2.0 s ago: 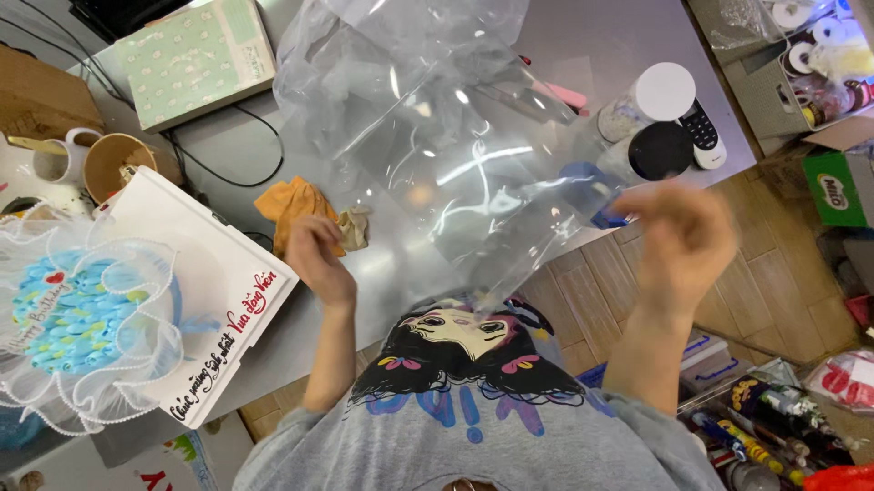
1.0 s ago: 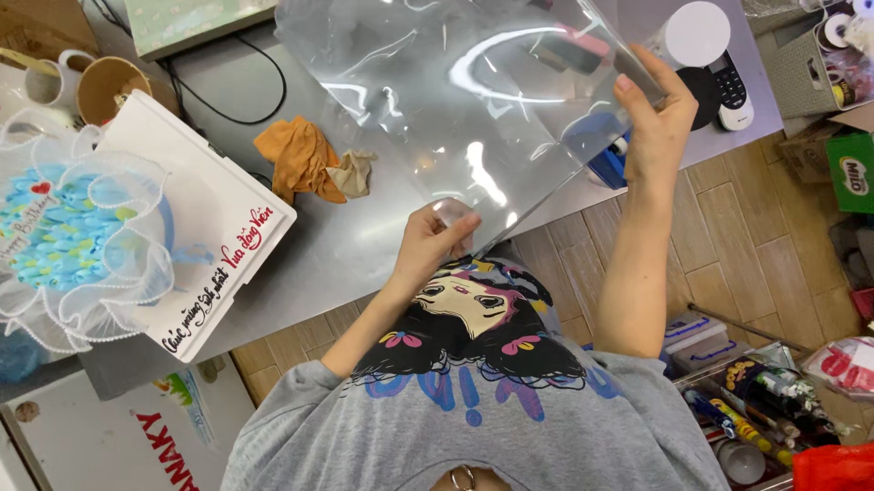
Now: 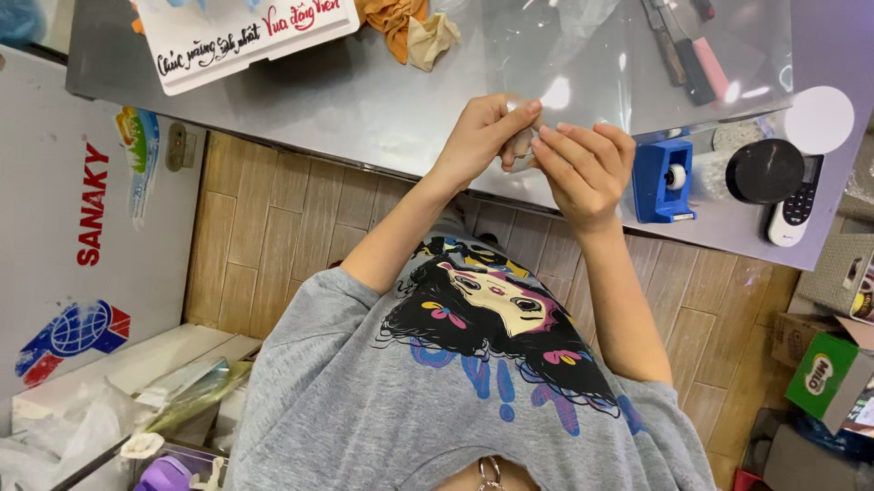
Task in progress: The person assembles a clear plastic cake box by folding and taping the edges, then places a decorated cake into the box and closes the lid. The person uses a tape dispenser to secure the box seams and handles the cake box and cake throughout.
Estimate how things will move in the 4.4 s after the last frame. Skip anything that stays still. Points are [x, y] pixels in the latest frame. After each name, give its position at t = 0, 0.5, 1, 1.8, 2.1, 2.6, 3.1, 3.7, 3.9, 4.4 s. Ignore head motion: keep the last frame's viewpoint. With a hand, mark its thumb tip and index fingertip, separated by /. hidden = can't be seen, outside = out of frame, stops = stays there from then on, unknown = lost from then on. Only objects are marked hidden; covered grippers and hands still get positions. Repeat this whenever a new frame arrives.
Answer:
clear plastic cake box cover: [615, 61] [606, 63] [598, 84] [596, 80] [629, 92] [621, 100] [619, 103] [623, 106] [625, 104] [605, 95]
small strip of clear tape: hidden hidden [665, 193] [694, 210] [590, 223] [575, 191] [568, 191] [573, 189] [573, 179] [563, 164]
left hand: [533, 105]/[534, 131] [530, 113]/[532, 124] [527, 113]/[531, 129] [536, 120]/[544, 132] [576, 149]/[585, 155] [576, 154]/[585, 160] [575, 149]/[589, 157] [577, 152]/[585, 159] [578, 153]/[586, 157] [560, 135]/[575, 155]
right hand: [533, 151]/[537, 143] [572, 163]/[586, 151] [667, 202]/[668, 205] [692, 215]/[705, 216] [597, 221]/[659, 165] [577, 190]/[664, 141] [569, 181]/[659, 153] [537, 229]/[580, 193] [545, 230]/[577, 184] [546, 202]/[566, 162]

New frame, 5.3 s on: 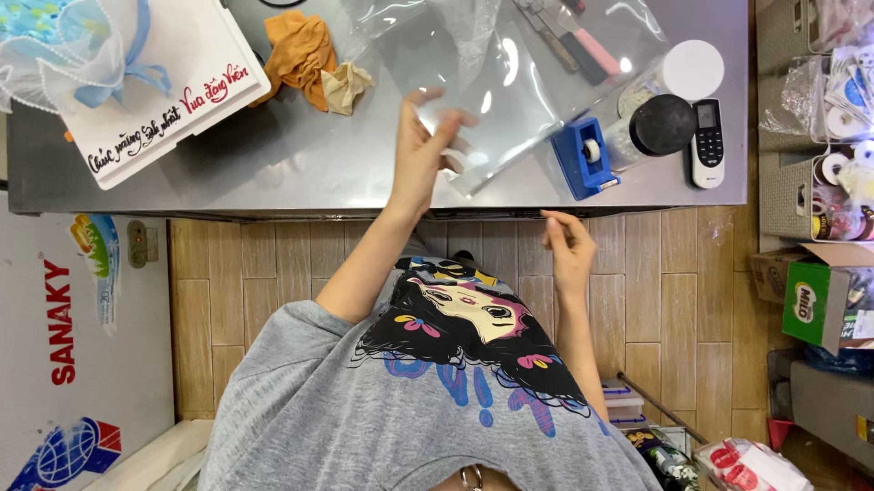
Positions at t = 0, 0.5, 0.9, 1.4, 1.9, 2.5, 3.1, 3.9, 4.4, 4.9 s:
clear plastic cake box cover: [498, 75] [478, 75] [501, 59] [511, 104] [503, 98] [487, 85] [500, 93] [510, 58] [489, 65] [445, 86]
translucent white plastic film: hidden hidden hidden [527, 23] [527, 23] [527, 23] [527, 23] [507, 15] [481, 4] [484, 100]
left hand: [452, 115]/[442, 94] [383, 97]/[378, 63] [377, 93]/[369, 48] [350, 148]/[356, 118] [356, 90]/[379, 85] [382, 100]/[389, 102] [389, 109]/[385, 67] [466, 195]/[472, 167] [437, 101]/[379, 18] [475, 135]/[464, 110]
right hand: [551, 222]/[545, 215] [491, 180]/[464, 178] [466, 158]/[447, 159] [609, 106]/[561, 86] [631, 49]/[605, 23] [604, 56]/[584, 47] [658, 18]/[664, 1] unknown

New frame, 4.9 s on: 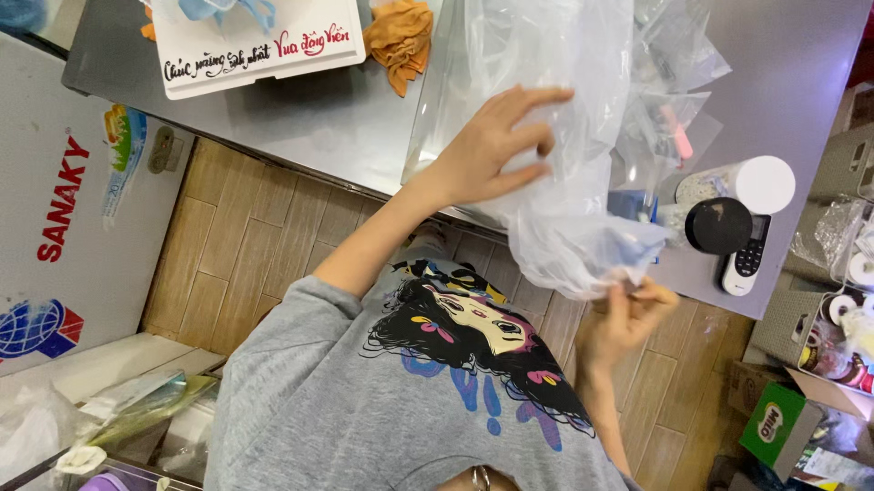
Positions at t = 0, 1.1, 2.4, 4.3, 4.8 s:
clear plastic cake box cover: [526, 123] [557, 130] stops
translucent white plastic film: [560, 150] [535, 134] [453, 134] hidden outside
left hand: [539, 180]/[537, 153] [516, 197]/[530, 182] [420, 175]/[437, 162] outside outside
right hand: [614, 284]/[638, 291] [560, 197]/[561, 195] [502, 194]/[487, 177] unknown

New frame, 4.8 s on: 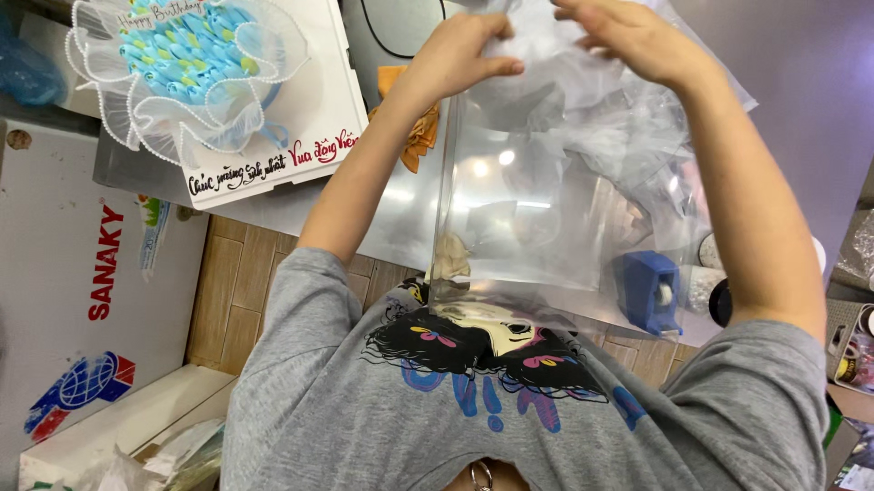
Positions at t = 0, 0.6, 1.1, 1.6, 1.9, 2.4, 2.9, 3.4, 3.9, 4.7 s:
clear plastic cake box cover: [560, 205] [560, 205] [560, 205] [560, 205] [560, 205] [560, 205] [560, 205] [573, 225] [608, 238] [464, 353]
translucent white plastic film: [553, 48] [540, 63] [599, 52] [643, 57] [631, 39] [740, 34] [702, 139] stops
left hand: [521, 69]/[508, 32] [511, 108]/[506, 76] [573, 50]/[566, 34] [637, 94]/[629, 69] [636, 95]/[628, 74] [543, 36]/outside [427, 198]/[432, 199] [474, 239]/[481, 242] [456, 188]/[470, 185] [310, 194]/[315, 156]
right hand: [581, 28]/[565, 7] [554, 104]/[570, 72] [628, 51]/[646, 32] [688, 91]/[693, 79] [680, 86]/[685, 83] outside [764, 226]/[739, 217] [646, 239]/[622, 228] [717, 218]/[678, 194] [664, 160]/[595, 134]

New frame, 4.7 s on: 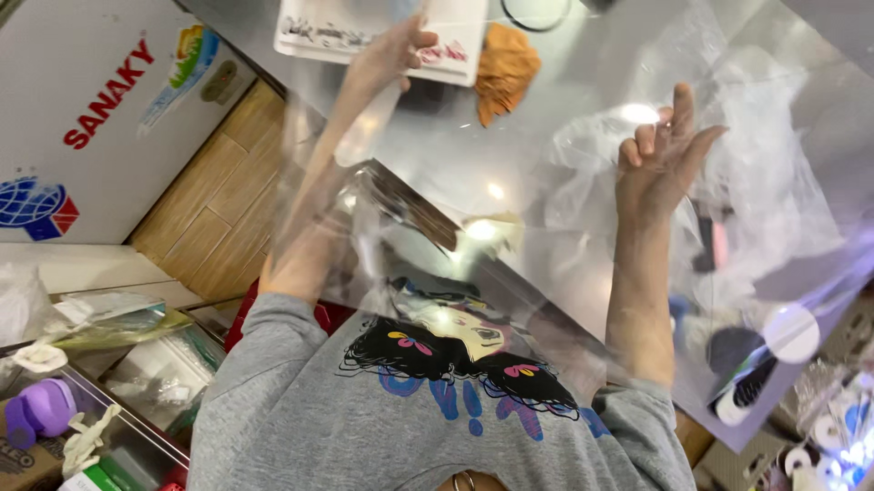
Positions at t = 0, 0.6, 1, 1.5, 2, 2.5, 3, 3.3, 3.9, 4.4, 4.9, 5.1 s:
clear plastic cake box cover: [505, 184] [456, 29] outside outside outside outside outside outside outside outside outside outside
left hand: [407, 39]/[423, 15] outside outside outside outside outside outside outside outside outside outside outside
right hand: [728, 132]/[677, 94] outside outside outside outside outside [575, 5]/outside [570, 21]/[561, 13] [560, 16]/[550, 7] [559, 14]/[544, 8] [564, 29]/[552, 24] [565, 31]/[560, 21]

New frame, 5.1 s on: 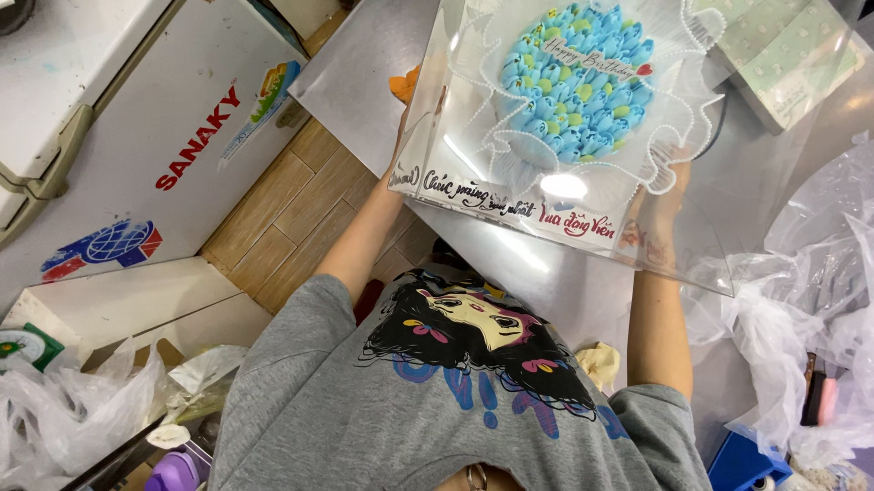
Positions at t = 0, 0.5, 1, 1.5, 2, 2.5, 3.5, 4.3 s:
clear plastic cake box cover: [580, 120] [581, 115] [604, 130] [603, 166] [595, 170] [588, 171] [590, 163] [542, 174]
blue birthday cake on white base: [563, 102] [563, 102] [587, 102] [612, 118] [607, 127] [608, 126] [603, 127] [571, 135]
left hand: [438, 101]/[450, 93] [443, 110]/[455, 97] [459, 166]/[458, 149] [455, 178]/[444, 149] [455, 190]/[451, 172] [449, 186]/[448, 174] [441, 165]/[446, 186] [455, 160]/[447, 167]
right hand: [677, 157]/[669, 140] [691, 149]/[679, 140] [825, 308]/[832, 283] [493, 286]/[492, 247] [457, 194]/[447, 149] [451, 184]/[451, 165] [452, 188]/[454, 177] [466, 247]/[471, 216]

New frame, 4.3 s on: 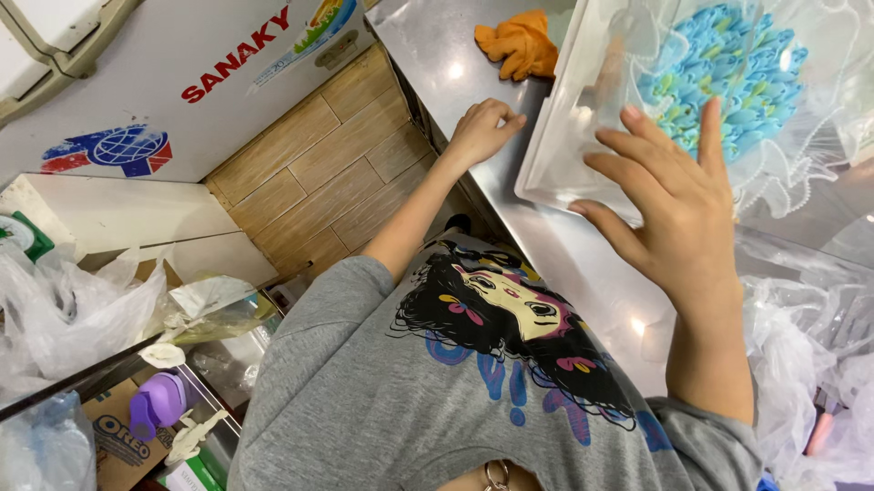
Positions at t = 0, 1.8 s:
clear plastic cake box cover: [696, 123] [702, 173]
blue birthday cake on white base: [696, 95] [665, 143]
left hand: [527, 117]/[513, 125] outside/[556, 8]
right hand: [576, 198]/[594, 163] outside

